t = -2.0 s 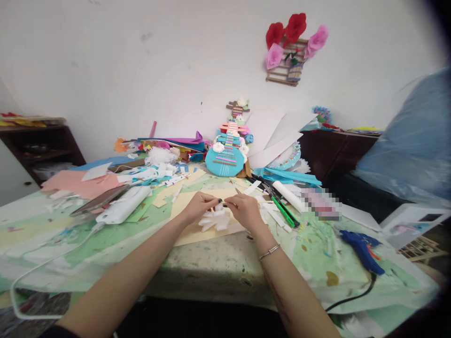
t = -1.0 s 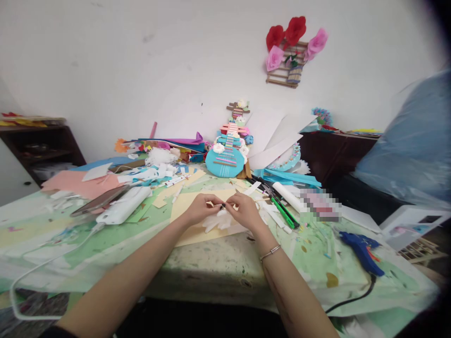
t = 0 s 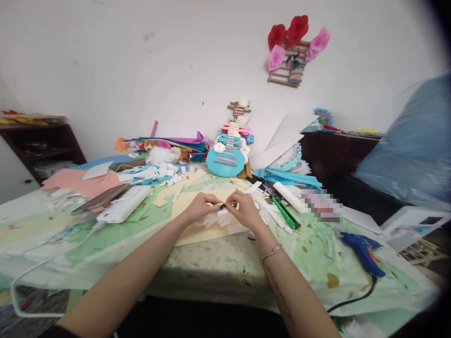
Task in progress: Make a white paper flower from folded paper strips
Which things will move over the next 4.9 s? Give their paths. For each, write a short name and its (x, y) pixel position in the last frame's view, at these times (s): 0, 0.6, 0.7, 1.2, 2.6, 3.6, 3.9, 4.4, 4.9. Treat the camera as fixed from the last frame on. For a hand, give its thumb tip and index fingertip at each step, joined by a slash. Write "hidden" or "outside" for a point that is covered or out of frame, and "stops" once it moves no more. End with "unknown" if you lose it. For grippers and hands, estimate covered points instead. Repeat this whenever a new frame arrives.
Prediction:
left hand: (223, 206)/(225, 207) (224, 205)/(226, 206) (224, 205)/(226, 206) (224, 205)/(225, 207) (224, 204)/(218, 213) (223, 204)/(223, 212) (223, 206)/(223, 212) (224, 207)/(225, 209) (223, 207)/(225, 206)

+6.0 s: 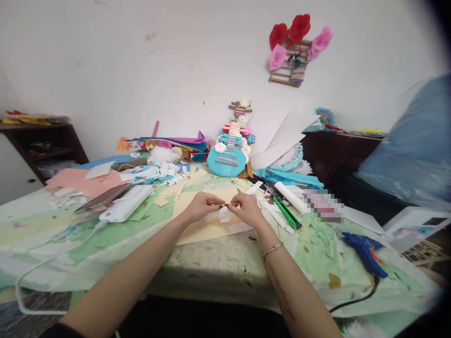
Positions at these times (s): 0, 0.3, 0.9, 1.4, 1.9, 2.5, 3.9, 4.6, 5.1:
right hand: (228, 205)/(232, 207) (229, 204)/(232, 207) (228, 203)/(230, 207) (228, 204)/(234, 207) (228, 205)/(234, 207) (231, 199)/(231, 200) (239, 202)/(232, 204) stops

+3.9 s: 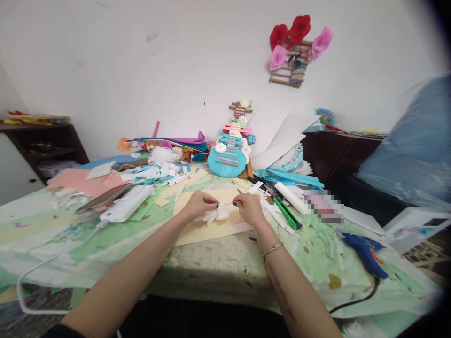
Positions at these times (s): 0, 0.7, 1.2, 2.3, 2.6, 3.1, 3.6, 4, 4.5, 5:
thin wooden stick: (228, 204) (228, 204) (228, 204) (228, 204) (228, 204) (228, 204) (228, 204) (228, 204) (228, 203) (240, 193)
right hand: (239, 203)/(232, 204) (239, 203)/(232, 204) (238, 203)/(232, 204) (238, 203)/(232, 204) (238, 203)/(232, 204) (238, 203)/(232, 204) (238, 203)/(232, 204) (238, 203)/(232, 204) (239, 202)/(233, 204) (247, 195)/(242, 195)

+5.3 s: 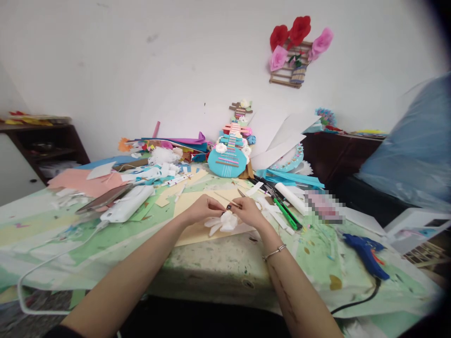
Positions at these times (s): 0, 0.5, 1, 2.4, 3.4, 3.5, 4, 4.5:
white paper flower: (223, 222) (221, 216) (222, 200) (219, 219) (221, 221) (222, 219) (222, 217) (219, 215)
thin wooden stick: (224, 198) (227, 198) (237, 191) (226, 196) (223, 196) (224, 195) stops
left hand: (224, 214)/(227, 213) (222, 207)/(223, 206) (220, 196)/(220, 192) (220, 209)/(221, 206) (219, 209)/(219, 209) (219, 209)/(219, 208) (225, 208)/(222, 206) (224, 207)/(219, 204)
right hand: (230, 205)/(236, 214) (230, 212)/(224, 210) (233, 204)/(229, 199) (226, 209)/(227, 211) (224, 210)/(227, 211) stops

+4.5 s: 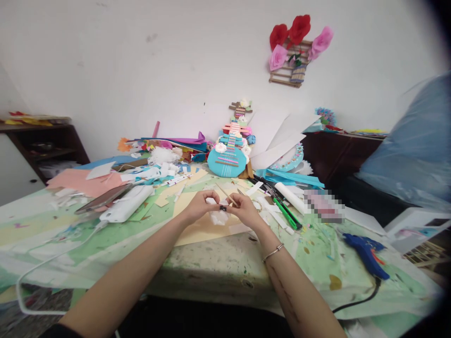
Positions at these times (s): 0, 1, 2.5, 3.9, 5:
thin wooden stick: (225, 193) (228, 191) (228, 192) (216, 198) (216, 201)
right hand: (223, 207)/(227, 207) (225, 205)/(228, 204) (225, 207)/(229, 208) (235, 203)/(220, 197) (227, 203)/(228, 207)

